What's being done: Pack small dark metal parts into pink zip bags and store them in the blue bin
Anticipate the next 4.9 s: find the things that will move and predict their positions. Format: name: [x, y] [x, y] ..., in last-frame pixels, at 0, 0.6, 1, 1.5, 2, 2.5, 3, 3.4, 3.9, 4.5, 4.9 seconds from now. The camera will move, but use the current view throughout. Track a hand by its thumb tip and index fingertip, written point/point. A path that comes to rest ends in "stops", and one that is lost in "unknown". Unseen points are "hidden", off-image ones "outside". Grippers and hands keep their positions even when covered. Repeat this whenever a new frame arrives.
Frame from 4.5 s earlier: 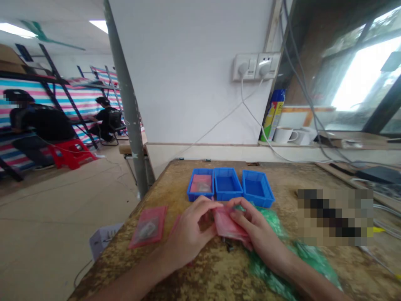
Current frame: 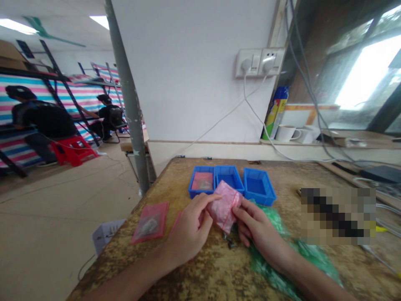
left hand: [207, 214]/[224, 199] [215, 213]/[224, 204] [218, 209]/[220, 210] [216, 205]/[207, 219] [215, 205]/[207, 219] [218, 208]/[213, 217] [218, 208]/[216, 215] [217, 206]/[213, 217] [216, 203]/[210, 215] [216, 205]/[214, 212] [216, 206]/[216, 207]
right hand: [230, 206]/[227, 208] [232, 204]/[234, 209] [234, 204]/[230, 202] [238, 200]/[232, 216] [236, 202]/[233, 218] [234, 204]/[229, 218] [233, 204]/[230, 219] [239, 199]/[235, 225] [236, 202]/[233, 222] [229, 208]/[227, 217] [229, 208]/[229, 219]

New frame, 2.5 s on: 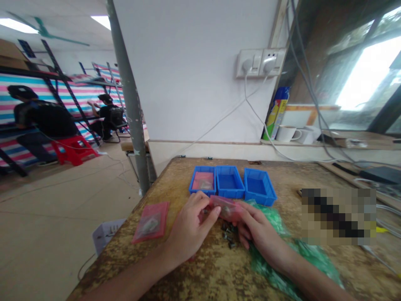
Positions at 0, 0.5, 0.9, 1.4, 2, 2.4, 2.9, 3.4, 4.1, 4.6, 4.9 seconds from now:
left hand: [219, 207]/[213, 216] [219, 208]/[216, 215] [218, 205]/[214, 217] [217, 203]/[211, 215] [217, 205]/[215, 212] [216, 206]/[216, 206] [216, 206]/[217, 195] [215, 206]/[216, 195] [214, 205]/[213, 192] [216, 206]/[217, 195] [217, 207]/[219, 197]
right hand: [234, 204]/[229, 218] [234, 204]/[231, 219] [239, 199]/[235, 225] [237, 201]/[234, 221] [229, 207]/[228, 217] [230, 208]/[229, 218] [231, 205]/[232, 217] stops

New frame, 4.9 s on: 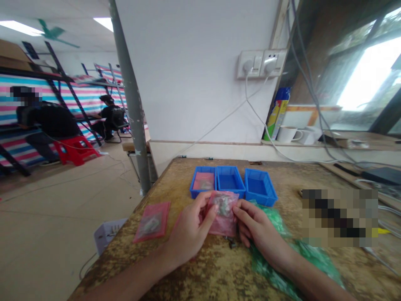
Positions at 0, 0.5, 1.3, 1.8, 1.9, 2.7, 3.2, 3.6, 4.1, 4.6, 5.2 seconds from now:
left hand: [218, 207]/[220, 197] [215, 205]/[213, 187] [209, 207]/[223, 199] [216, 211]/[226, 200] [216, 210]/[225, 202] [218, 205]/[212, 218] [218, 205]/[210, 219] [218, 205]/[210, 220] [218, 205]/[211, 220] [220, 209]/[216, 221] [220, 210]/[218, 220]
right hand: [232, 206]/[234, 216] [233, 205]/[235, 213] [233, 205]/[239, 208] [234, 205]/[232, 207] [234, 206]/[231, 211] [232, 208]/[233, 212] [232, 207]/[234, 213] [232, 208]/[234, 213] [231, 207]/[232, 213] stops

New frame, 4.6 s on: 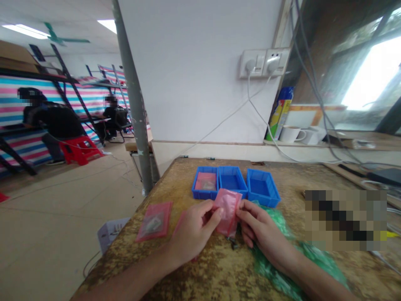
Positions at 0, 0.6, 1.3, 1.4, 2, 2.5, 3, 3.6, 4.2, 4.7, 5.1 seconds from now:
left hand: [222, 209]/[218, 222] [222, 210]/[220, 221] [223, 209]/[219, 220] [223, 210]/[220, 220] [223, 210]/[220, 221] [223, 210]/[220, 221] [223, 211]/[220, 222] [221, 208]/[219, 217] [219, 208]/[218, 186] [209, 213]/[229, 206] [221, 215]/[230, 207]

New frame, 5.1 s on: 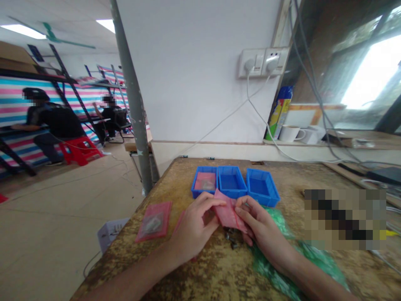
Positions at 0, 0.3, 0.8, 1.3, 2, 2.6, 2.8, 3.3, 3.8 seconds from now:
pink zip bag with metal parts: [229, 212] [230, 206] [229, 205] [228, 204] [227, 220] [232, 222] [234, 224] [236, 228] [237, 227]
left hand: [220, 215]/[229, 207] [223, 210]/[223, 214] [222, 210]/[219, 215] [221, 211]/[217, 218] [222, 210]/[221, 221] [220, 208]/[220, 223] [220, 208]/[218, 224] [221, 208]/[217, 233] [221, 208]/[220, 234]

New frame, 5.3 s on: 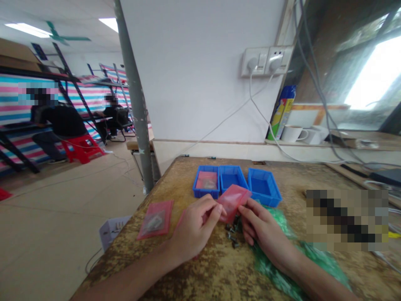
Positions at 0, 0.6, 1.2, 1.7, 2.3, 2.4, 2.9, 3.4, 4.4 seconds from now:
left hand: [222, 206]/[224, 220] [225, 211]/[224, 226] [227, 214]/[221, 230] [227, 214]/[221, 231] stops

